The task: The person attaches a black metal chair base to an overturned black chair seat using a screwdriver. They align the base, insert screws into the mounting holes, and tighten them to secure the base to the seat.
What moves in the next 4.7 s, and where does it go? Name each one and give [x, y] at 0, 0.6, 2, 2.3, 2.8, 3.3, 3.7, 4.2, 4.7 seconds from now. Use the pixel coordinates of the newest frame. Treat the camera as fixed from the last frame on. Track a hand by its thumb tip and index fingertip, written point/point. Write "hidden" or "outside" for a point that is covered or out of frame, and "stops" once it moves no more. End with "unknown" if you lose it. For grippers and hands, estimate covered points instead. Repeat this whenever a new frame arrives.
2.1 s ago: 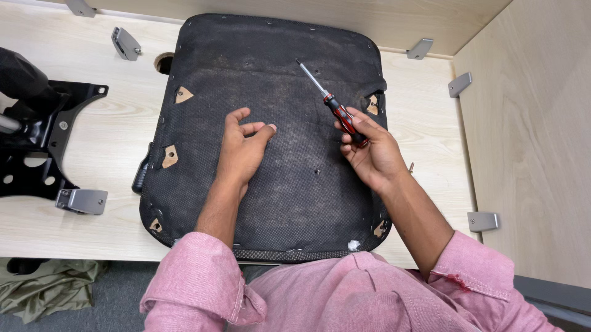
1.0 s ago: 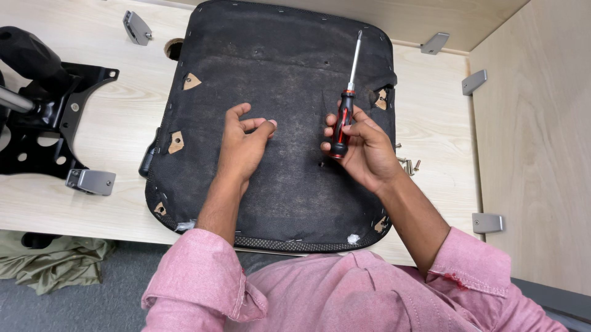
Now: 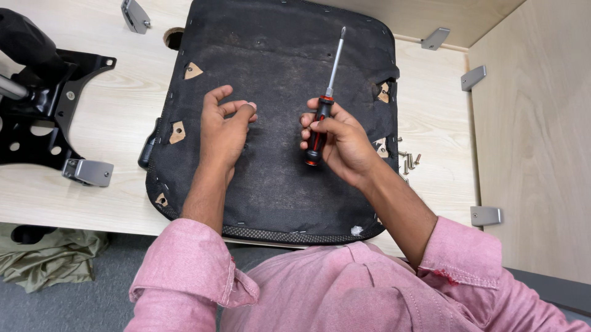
red and black screwdriver: [326, 100] [287, 103] [222, 112] [221, 111] [231, 105] [244, 98] [255, 102] [342, 122] [415, 128]
black metal chair base with gas lift column: [39, 97] [39, 97] [32, 106] [36, 103] [38, 98] [32, 68] [71, 54] [195, 65] [274, 75]
left hand: [251, 108]/[226, 89] [178, 106]/[161, 87] outside outside outside outside outside outside outside/[286, 4]
right hand: [315, 124]/[309, 105] [276, 129]/[269, 108] [208, 136]/[206, 112] [206, 133]/[206, 110] [217, 132]/[216, 106] [227, 126]/[227, 101] [237, 127]/[236, 103] [320, 144]/[323, 121] [392, 147]/[395, 127]

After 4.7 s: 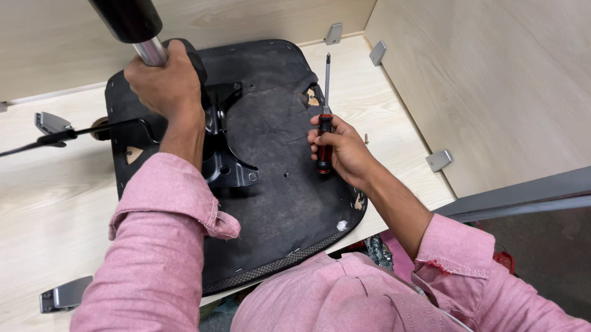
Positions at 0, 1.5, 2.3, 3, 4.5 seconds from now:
red and black screwdriver: [326, 116] [254, 122] [247, 128] [249, 129] [254, 126]
left hand: [175, 50]/[175, 67] [186, 161]/[178, 158] [188, 163]/[185, 164] [189, 164]/[184, 164] [183, 174]/[183, 164]
right hand: [317, 138]/[311, 122] [243, 145]/[247, 136] [246, 150]/[247, 145] [249, 157]/[251, 146] [254, 152]/[258, 142]

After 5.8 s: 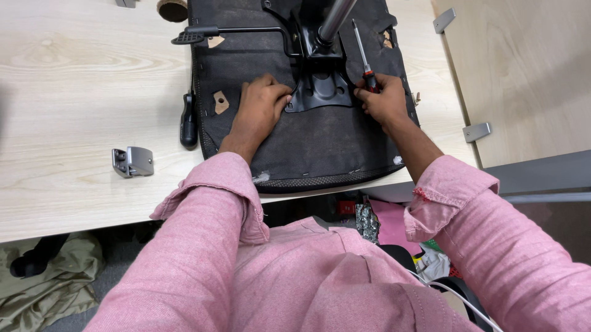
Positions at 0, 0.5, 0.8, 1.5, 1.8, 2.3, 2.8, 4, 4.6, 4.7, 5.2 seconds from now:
red and black screwdriver: [368, 74] [372, 75] [373, 73] [380, 74] [381, 72] [386, 73] [381, 73] stops
left hand: [289, 96]/[290, 92] [292, 95]/[293, 92] [291, 96]/[291, 93] [306, 114]/[295, 92] [302, 112]/[295, 91] [301, 114]/[294, 92] [299, 113]/[293, 91] stops
right hand: [356, 92]/[359, 88] [360, 93]/[362, 88] [361, 90]/[361, 87] [368, 94]/[368, 88] stops

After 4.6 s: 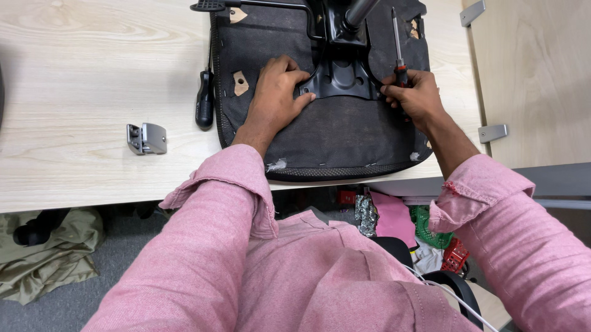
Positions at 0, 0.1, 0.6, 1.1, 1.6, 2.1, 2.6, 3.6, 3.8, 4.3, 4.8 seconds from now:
red and black screwdriver: [401, 68] [400, 69] [401, 69] [396, 67] [394, 71] [388, 72] [385, 75] [377, 80] [377, 80] [377, 79] [385, 75]
black metal chair base with gas lift column: [348, 30] [349, 29] [350, 27] [348, 24] [346, 23] [342, 27] [321, 37] [347, 42] [345, 41] [325, 41] [327, 41]
left hand: [312, 97]/[306, 76] [312, 99]/[306, 77] [313, 97]/[306, 78] [311, 95]/[305, 76] [309, 94]/[304, 74] [304, 94]/[299, 74] [301, 92]/[286, 75] outside outside unknown
right hand: [384, 90]/[384, 85] [384, 90]/[384, 85] [385, 90]/[385, 84] [384, 88]/[386, 81] [382, 91]/[382, 79] [379, 94]/[375, 80] [376, 98]/[373, 93] [375, 103]/[365, 96] [375, 102]/[364, 96] [375, 101]/[365, 96] [376, 96]/[369, 92]

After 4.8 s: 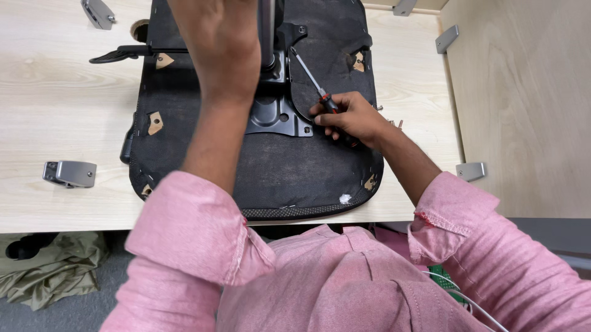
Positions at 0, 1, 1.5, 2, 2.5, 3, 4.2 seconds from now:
red and black screwdriver: [325, 98] [391, 103] [389, 105] [358, 97] [310, 114] [290, 104] [321, 96]
small metal screw: hidden hidden hidden [341, 114] [301, 132] hidden [194, 117]
right hand: [316, 120]/[313, 116] [384, 122]/[385, 112] [382, 123]/[385, 115] [349, 119]/[345, 113] [308, 134]/[310, 125] [279, 129]/[287, 119] [310, 121]/[313, 108]

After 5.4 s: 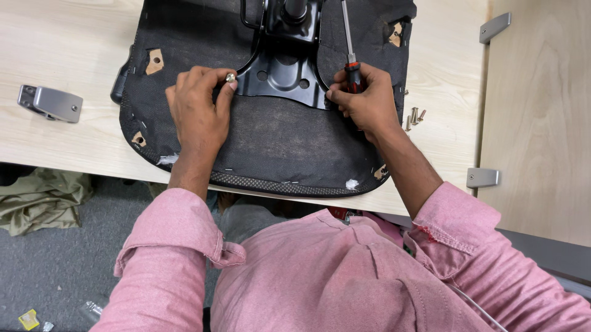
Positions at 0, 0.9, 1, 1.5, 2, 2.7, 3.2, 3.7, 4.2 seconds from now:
red and black screwdriver: [352, 65] [354, 67] [354, 67] [327, 81] [322, 75] [285, 55] [265, 42] [262, 37] [249, 28]
black metal chair base with gas lift column: [294, 18] [299, 18] [299, 18] [293, 16] [293, 17] [281, 16] stops
right hand: [329, 94]/[337, 81] [330, 91]/[339, 83] [330, 92]/[339, 84] [318, 98]/[325, 86] [321, 103]/[318, 78] [296, 52]/[321, 10] [280, 30]/outside [270, 27]/outside [247, 17]/outside

